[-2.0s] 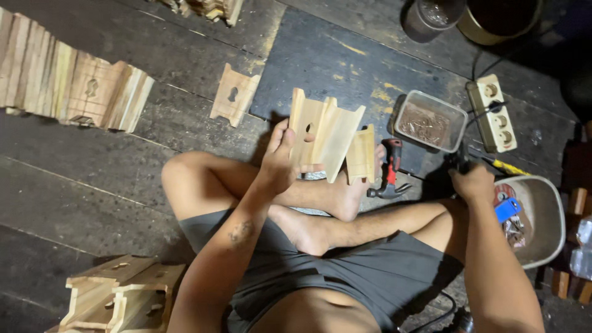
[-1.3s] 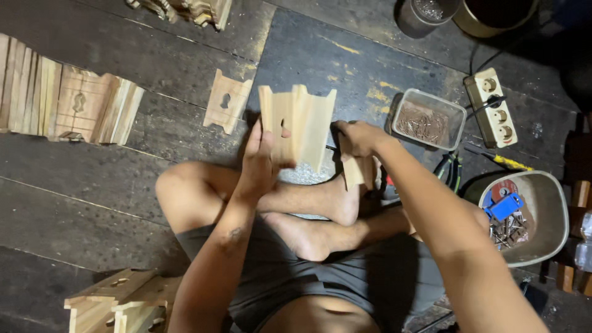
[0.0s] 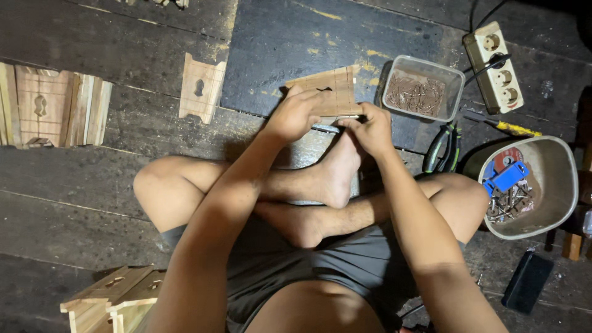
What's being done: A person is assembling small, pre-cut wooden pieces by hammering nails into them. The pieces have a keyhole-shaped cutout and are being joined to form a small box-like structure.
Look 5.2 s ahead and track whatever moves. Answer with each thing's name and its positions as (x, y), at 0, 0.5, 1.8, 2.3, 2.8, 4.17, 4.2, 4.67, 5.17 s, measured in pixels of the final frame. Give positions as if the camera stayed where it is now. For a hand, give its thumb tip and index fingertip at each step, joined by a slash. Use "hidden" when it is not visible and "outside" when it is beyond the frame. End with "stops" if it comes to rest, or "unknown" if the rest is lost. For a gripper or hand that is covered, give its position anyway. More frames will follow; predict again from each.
wooden box assembly with keyhole cutout: (326, 93) (326, 104) (331, 99) (327, 102) (328, 103) (330, 101) (331, 100) (333, 111) (337, 102)
small wooden side panel: (339, 117) (335, 128) (324, 122) (323, 126) (329, 128) (336, 127) (336, 127) (336, 127) hidden
red electric drill: hidden outside outside outside outside (454, 322) (455, 321) outside (551, 182)
left hand: (319, 123)/(329, 98) (316, 127)/(331, 104) (297, 117)/(299, 103) (295, 120)/(291, 113) (311, 129)/(313, 105) (318, 120)/(323, 108) (318, 121)/(323, 107) (314, 119)/(320, 113) (320, 120)/(330, 110)
right hand: (337, 122)/(350, 115) (345, 132)/(357, 119) (349, 126)/(361, 119) (352, 128)/(362, 121) (352, 129)/(364, 123) outside/(433, 330) outside/(437, 328) outside outside/(572, 238)

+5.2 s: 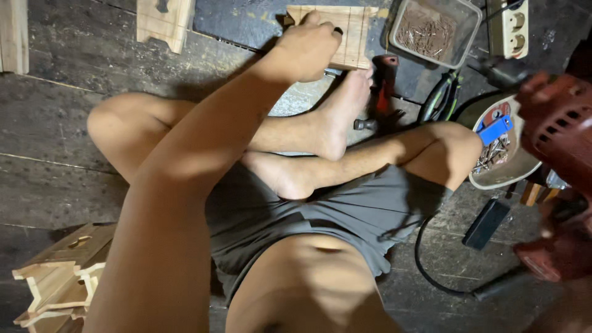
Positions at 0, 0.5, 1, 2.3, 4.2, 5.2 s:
wooden box assembly with keyhole cutout: (340, 35) (343, 40) (344, 41) (350, 45) (342, 32) (339, 33)
red electric drill: (560, 139) (512, 144) (464, 104) (451, 78) (569, 237) (419, 265)
right hand: (591, 215)/(559, 192) (514, 196)/(505, 183) (473, 142)/(525, 84) (471, 120)/(468, 158) (527, 268)/(549, 219) (413, 282)/(418, 294)

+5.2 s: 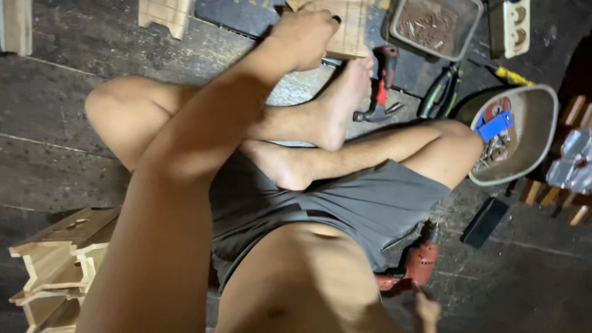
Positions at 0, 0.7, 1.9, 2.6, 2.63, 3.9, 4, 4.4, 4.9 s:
right hand: (413, 280)/(419, 293) (415, 34)/(424, 30) (363, 51)/(366, 49) (360, 50)/(364, 50) (360, 50)/(364, 50) (369, 54)/(369, 52) (369, 54)/(363, 51) (360, 49)/(363, 23) (357, 53)/(351, 48)

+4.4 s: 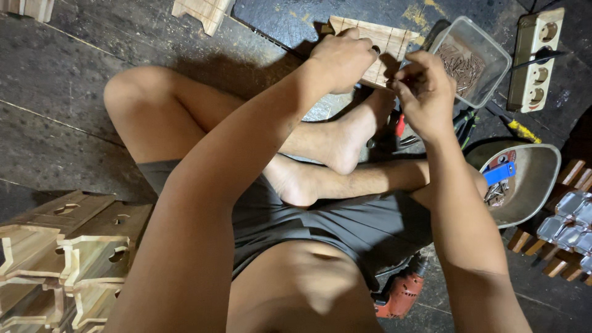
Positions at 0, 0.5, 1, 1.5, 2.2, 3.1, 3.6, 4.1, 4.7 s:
red and black claw hammer: (400, 127) (400, 127) (400, 127) (400, 127) (468, 133) (412, 110) (443, 120) (439, 121) (432, 128)
right hand: (396, 82)/(407, 59) (392, 85)/(388, 80) (391, 91)/(395, 75) (414, 130)/(400, 119) (441, 157)/(457, 143) (396, 135)/(413, 105) (413, 140)/(452, 122) (412, 138)/(444, 123) (405, 143)/(405, 149)

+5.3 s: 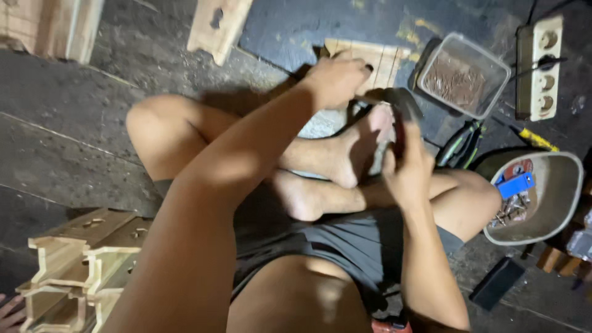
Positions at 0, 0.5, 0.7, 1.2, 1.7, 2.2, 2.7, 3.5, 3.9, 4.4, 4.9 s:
small wooden side panel: hidden hidden (365, 101) (351, 97) (354, 94) (353, 96) hidden hidden hidden hidden (356, 97)
red and black claw hammer: (400, 120) (404, 133) (441, 149) (427, 161) (423, 160) (423, 160) (423, 160) hidden hidden hidden (418, 152)
small metal nail: hidden hidden hidden hidden hidden (458, 64) (343, 83) hidden hidden hidden hidden
left hand: (344, 95)/(356, 88) (356, 91)/(362, 85) (353, 96)/(369, 73) (324, 85)/(329, 67) (324, 82)/(320, 82) (325, 83)/(326, 72) (328, 77)/(322, 78) (328, 81)/(334, 60) (341, 68)/(335, 62) (341, 69)/(336, 62) (337, 68)/(325, 62)
right hand: (393, 150)/(406, 120) (392, 152)/(406, 118) (424, 164)/(446, 138) (425, 149)/(432, 143) (450, 76)/(454, 73) (464, 59)/(468, 60) (348, 86)/(348, 83) (342, 86)/(342, 77) (335, 86)/(337, 84) (329, 86)/(331, 84) (397, 167)/(427, 167)

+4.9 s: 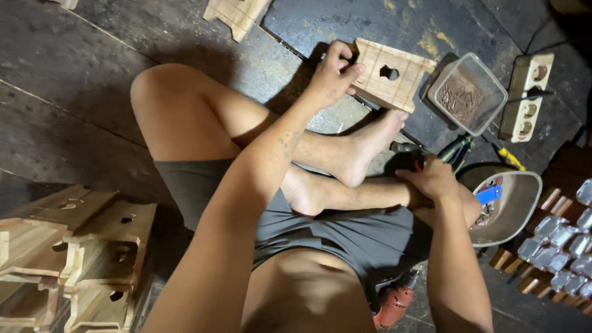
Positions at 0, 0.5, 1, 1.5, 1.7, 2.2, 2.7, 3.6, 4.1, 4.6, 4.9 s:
red and black claw hammer: (414, 159) (435, 144) (387, 107) (405, 113) (400, 110) (389, 110) (393, 105) (384, 116) (429, 148) (430, 158) (430, 162)
left hand: (362, 68)/(350, 58) (360, 66)/(345, 64) (362, 67)/(346, 65) (363, 66)/(346, 64) (359, 67)/(346, 68) (359, 70)/(341, 69) (363, 65)/(344, 67) (363, 73)/(348, 72) (353, 99)/(345, 60) (356, 93)/(351, 54) (361, 95)/(358, 57)
right hand: (395, 172)/(421, 174) (421, 167)/(448, 138) (378, 133)/(387, 102) (386, 142)/(408, 122) (380, 138)/(398, 121) (378, 139)/(388, 122) (382, 135)/(393, 117) (373, 140)/(381, 119) (413, 161)/(438, 143) (424, 168)/(432, 154) (422, 169)/(428, 162)

